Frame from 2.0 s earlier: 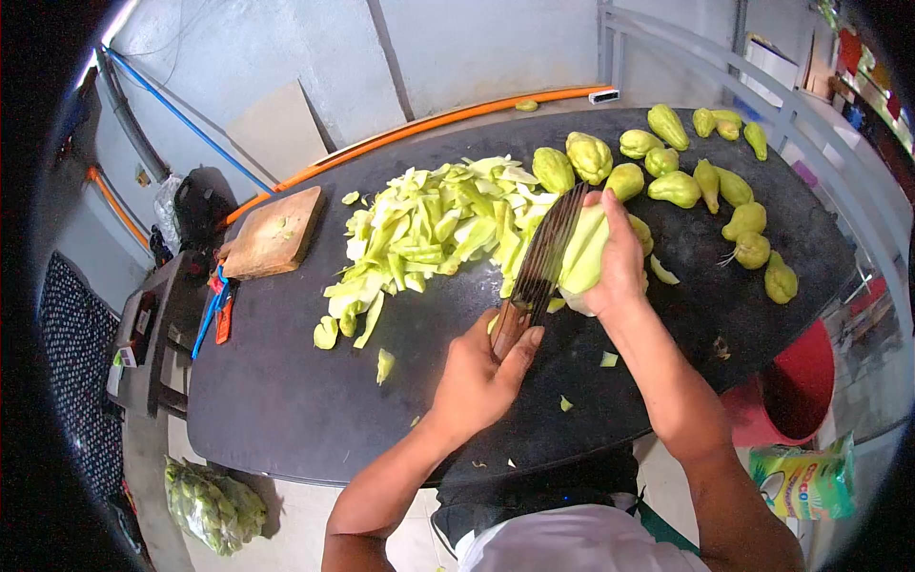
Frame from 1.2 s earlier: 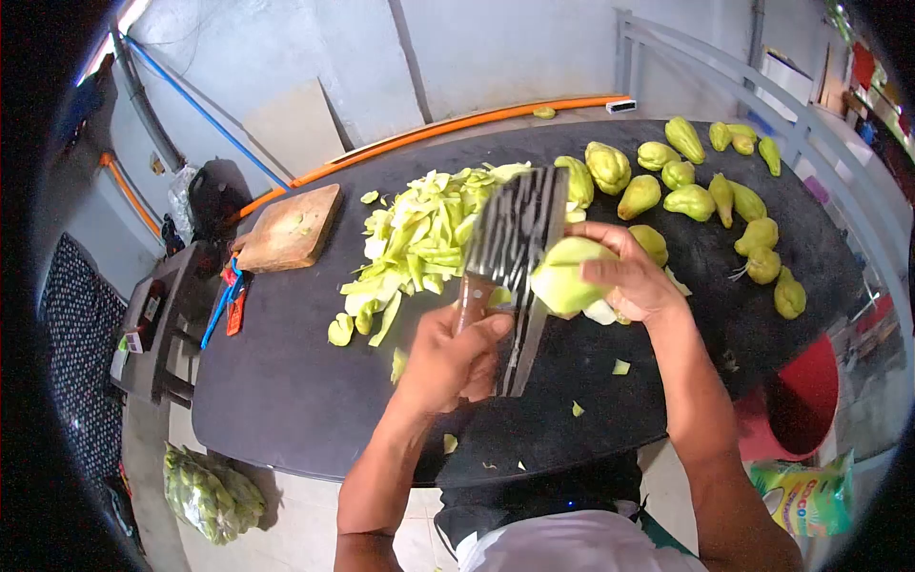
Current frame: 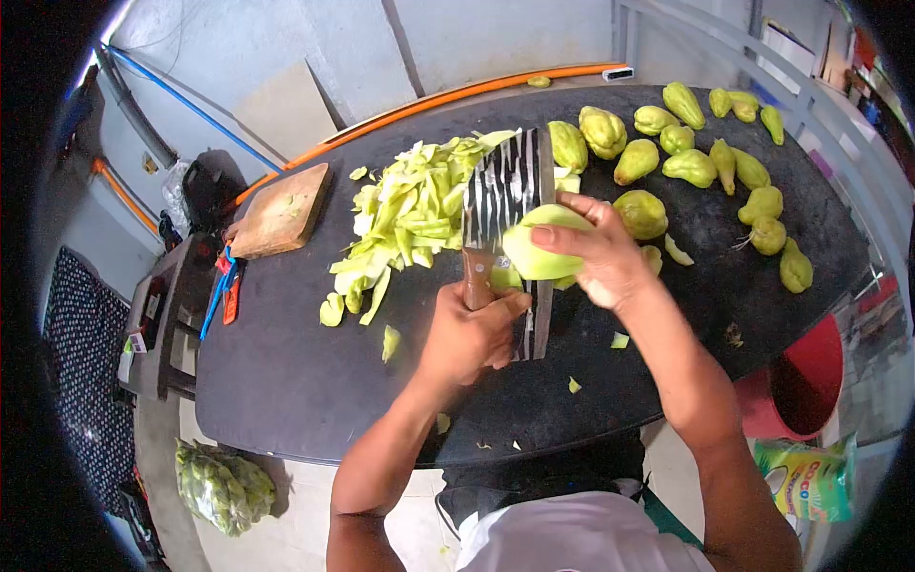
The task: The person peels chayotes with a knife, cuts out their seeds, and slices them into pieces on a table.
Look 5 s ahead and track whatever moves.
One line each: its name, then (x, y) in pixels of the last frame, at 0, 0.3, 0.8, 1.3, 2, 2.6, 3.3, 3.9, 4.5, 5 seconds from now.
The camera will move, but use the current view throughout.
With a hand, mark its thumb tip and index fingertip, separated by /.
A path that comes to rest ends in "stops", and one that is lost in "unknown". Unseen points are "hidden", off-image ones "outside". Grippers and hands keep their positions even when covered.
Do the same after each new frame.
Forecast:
cleaver with striped blade and wooden handle: (506, 222) (502, 215) (507, 224) (523, 227) (525, 225) (536, 229) (428, 189) (310, 192) (435, 210) (492, 234)
peeled pale green chayote: (546, 243) (533, 241) (538, 257) (546, 268) (536, 261) (539, 275) (473, 246) (432, 253) (541, 192) (571, 202)
left hand: (526, 294)/(513, 309) (526, 293)/(507, 314) (533, 300)/(516, 318) (540, 310)/(521, 325) (535, 304)/(522, 312) (554, 299)/(533, 312) (448, 250)/(423, 251) (350, 227)/(331, 253) (450, 262)/(451, 270) (499, 289)/(486, 307)
right hand: (536, 229)/(526, 208) (525, 223)/(516, 210) (525, 229)/(517, 211) (521, 227)/(520, 227) (520, 218)/(517, 215) (519, 224)/(517, 234) (513, 271)/(507, 209) (464, 253)/(437, 231) (548, 158)/(523, 151) (579, 142)/(549, 163)

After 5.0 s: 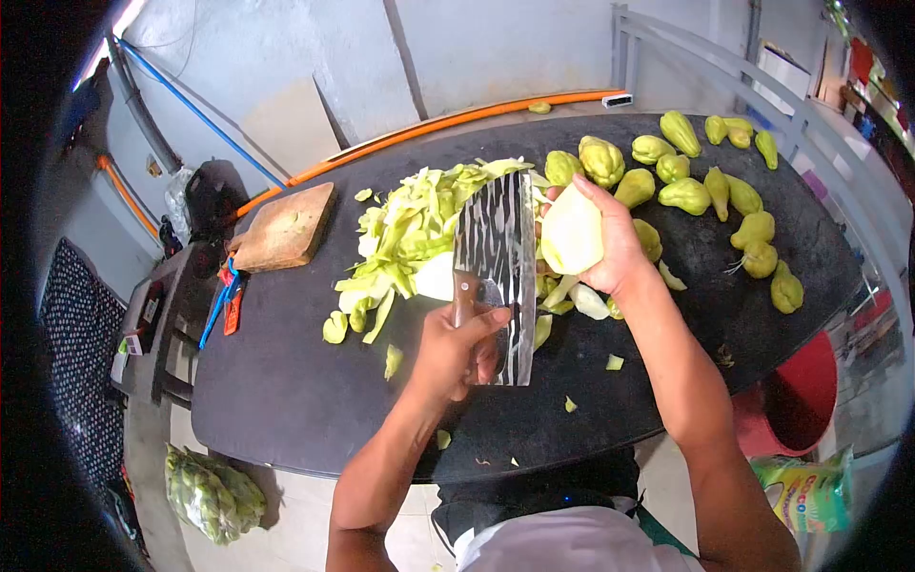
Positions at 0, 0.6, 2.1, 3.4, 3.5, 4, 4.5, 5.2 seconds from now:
cleaver with striped blade and wooden handle: (496, 260) (497, 261) (517, 266) (496, 259) (498, 261) (505, 265) stops
peeled pale green chayote: (570, 232) (569, 237) (539, 279) (556, 248) (559, 249) (561, 250) (555, 257) (542, 260)
left hand: (502, 312)/(489, 329) (504, 315)/(484, 334) (530, 327)/(520, 337) (502, 318)/(494, 333) (501, 320)/(493, 335) (513, 326)/(497, 336) (512, 323)/(504, 340) (521, 321)/(507, 334)
right hand: (579, 175)/(550, 194) (593, 162)/(544, 202) (534, 207)/(510, 212) (580, 173)/(530, 204) (576, 173)/(531, 205) (555, 181)/(520, 205) (525, 208)/(526, 222) (510, 236)/(514, 236)

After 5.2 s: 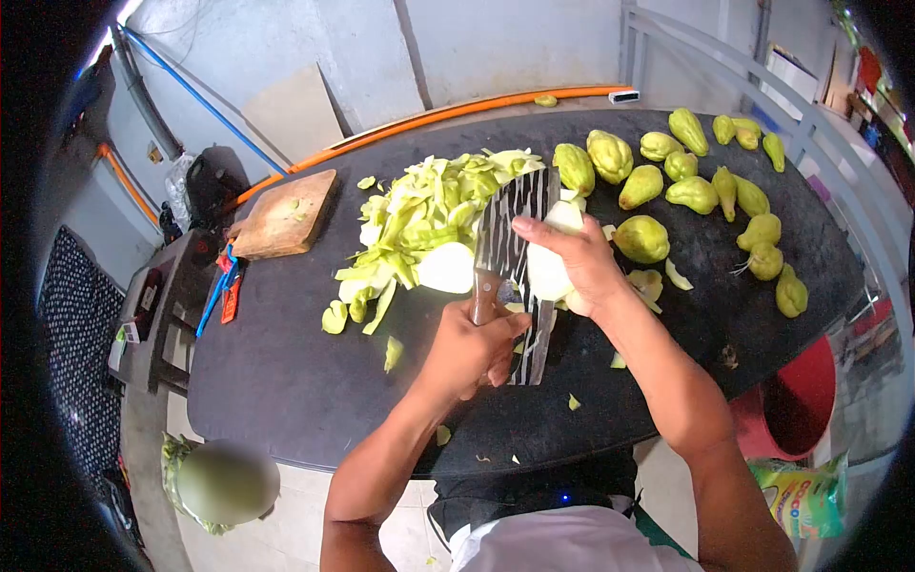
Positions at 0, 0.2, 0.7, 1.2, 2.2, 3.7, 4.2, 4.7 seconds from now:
cleaver with striped blade and wooden handle: (515, 257) (515, 257) (513, 263) (510, 251) (493, 248) (501, 247) (430, 222) (440, 227)
peeled pale green chayote: (553, 253) (552, 252) (547, 260) (544, 254) (570, 241) (539, 262) (591, 212) (852, 351)
left hand: (528, 315)/(513, 329) (530, 316)/(514, 331) (526, 319)/(507, 334) (523, 307)/(511, 322) (493, 290)/(490, 303) (514, 304)/(505, 315) (453, 278)/(449, 289) (445, 277)/(441, 287)
right hand: (519, 228)/(524, 227) (522, 222)/(529, 223) (512, 230)/(521, 232) (521, 219)/(517, 219) (600, 179)/(549, 200) (530, 205)/(529, 223) (597, 182)/(587, 165) (881, 353)/(869, 329)

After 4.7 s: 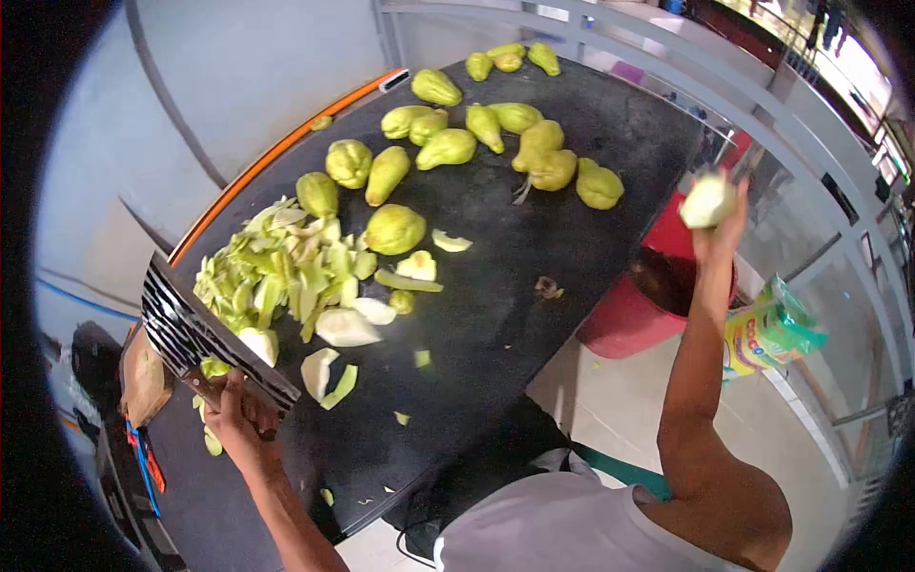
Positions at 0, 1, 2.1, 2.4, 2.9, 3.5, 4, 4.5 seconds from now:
cleaver with striped blade and wooden handle: (204, 336) (139, 380) (256, 328) (266, 328) (268, 328) (215, 325) (261, 331) (251, 329)
peeled chayote half: (257, 345) (263, 355) (317, 273) (310, 310) (306, 321) (314, 272) (315, 275) (310, 315)
left hand: (231, 373)/(234, 383) (163, 389)/(166, 403) (285, 373)/(283, 384) (293, 373)/(296, 381) (299, 371)/(294, 387) (246, 365)/(244, 392) (288, 371)/(281, 391) (284, 365)/(275, 391)
right hand: (746, 186)/(716, 170) (256, 372)/(235, 349) (274, 218)/(267, 250) (247, 264)/(236, 283) (247, 267)/(246, 286) (288, 197)/(267, 243) (281, 203)/(265, 249) (255, 260)/(260, 289)

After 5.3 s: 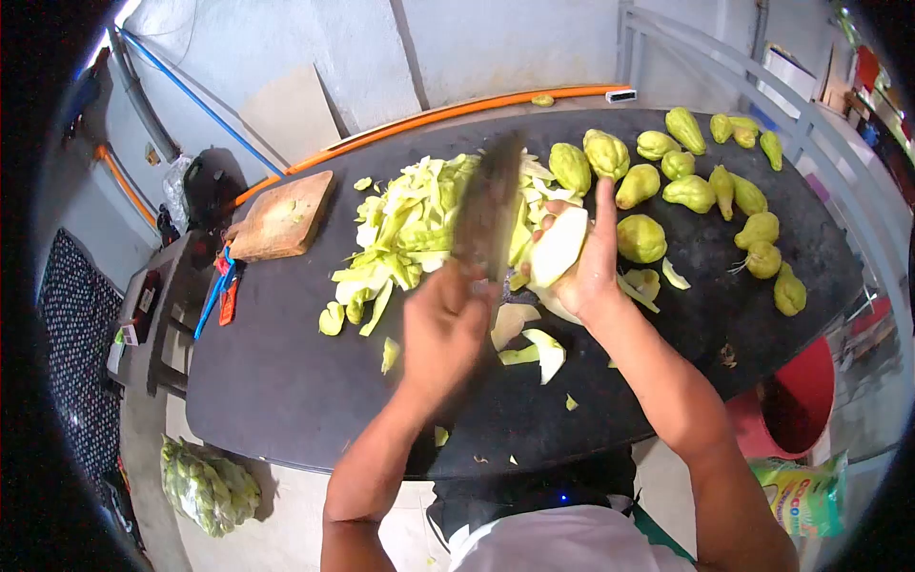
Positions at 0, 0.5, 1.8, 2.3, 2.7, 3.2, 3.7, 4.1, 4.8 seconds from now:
cleaver with striped blade and wooden handle: (486, 222) (596, 276) (548, 246) (488, 214) (468, 213) (453, 209) (452, 209) (473, 211) (577, 275)
peeled chayote half: (559, 246) (585, 238) (546, 230) (639, 215) (837, 377) hidden hidden hidden hidden
round green unpeeled chayote: (640, 239) (640, 239) (640, 239) (640, 239) (640, 239) (640, 239) (635, 240) (619, 208) (562, 247)
left hand: (488, 282)/(479, 284) (528, 346)/(537, 294) (504, 301)/(505, 277) (457, 282)/(448, 270) (455, 279)/(447, 258) (448, 274)/(437, 256) (439, 273)/(426, 259) (453, 281)/(445, 262) (506, 329)/(515, 279)
right hand: (609, 183)/(558, 206) (646, 211)/(602, 220) (602, 197)/(552, 205) (687, 148)/(619, 145) (865, 376)/(852, 364) (853, 332)/(851, 332) (643, 271)/(628, 223) (608, 220)/(609, 187) (552, 286)/(554, 242)

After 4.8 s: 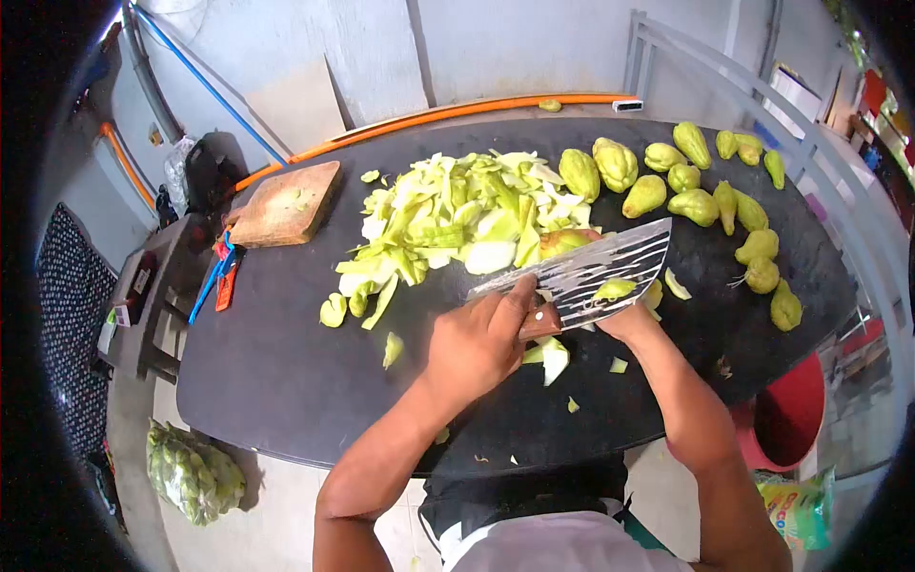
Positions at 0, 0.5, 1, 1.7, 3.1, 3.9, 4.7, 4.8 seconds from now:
cleaver with striped blade and wooden handle: (589, 279) (498, 233) (591, 286) (584, 282) (587, 293) (560, 278) (491, 248) (490, 229)
round green unpeeled chayote: (572, 252) (568, 269) (575, 252) (572, 244) (573, 246) (577, 246) (601, 245) (595, 247)
left hand: (516, 329)/(529, 279) (458, 288)/(456, 266) (516, 333)/(534, 284) (520, 322)/(523, 284) (512, 333)/(531, 275) (505, 312)/(506, 268) (490, 295)/(475, 268) (493, 292)/(481, 272)
right hand: (560, 289)/(565, 246) (551, 307)/(559, 239) (579, 276)/(580, 242) (587, 264)/(578, 245) (591, 266)/(581, 230) (584, 285)/(577, 243) (583, 276)/(588, 231) (574, 278)/(592, 225)

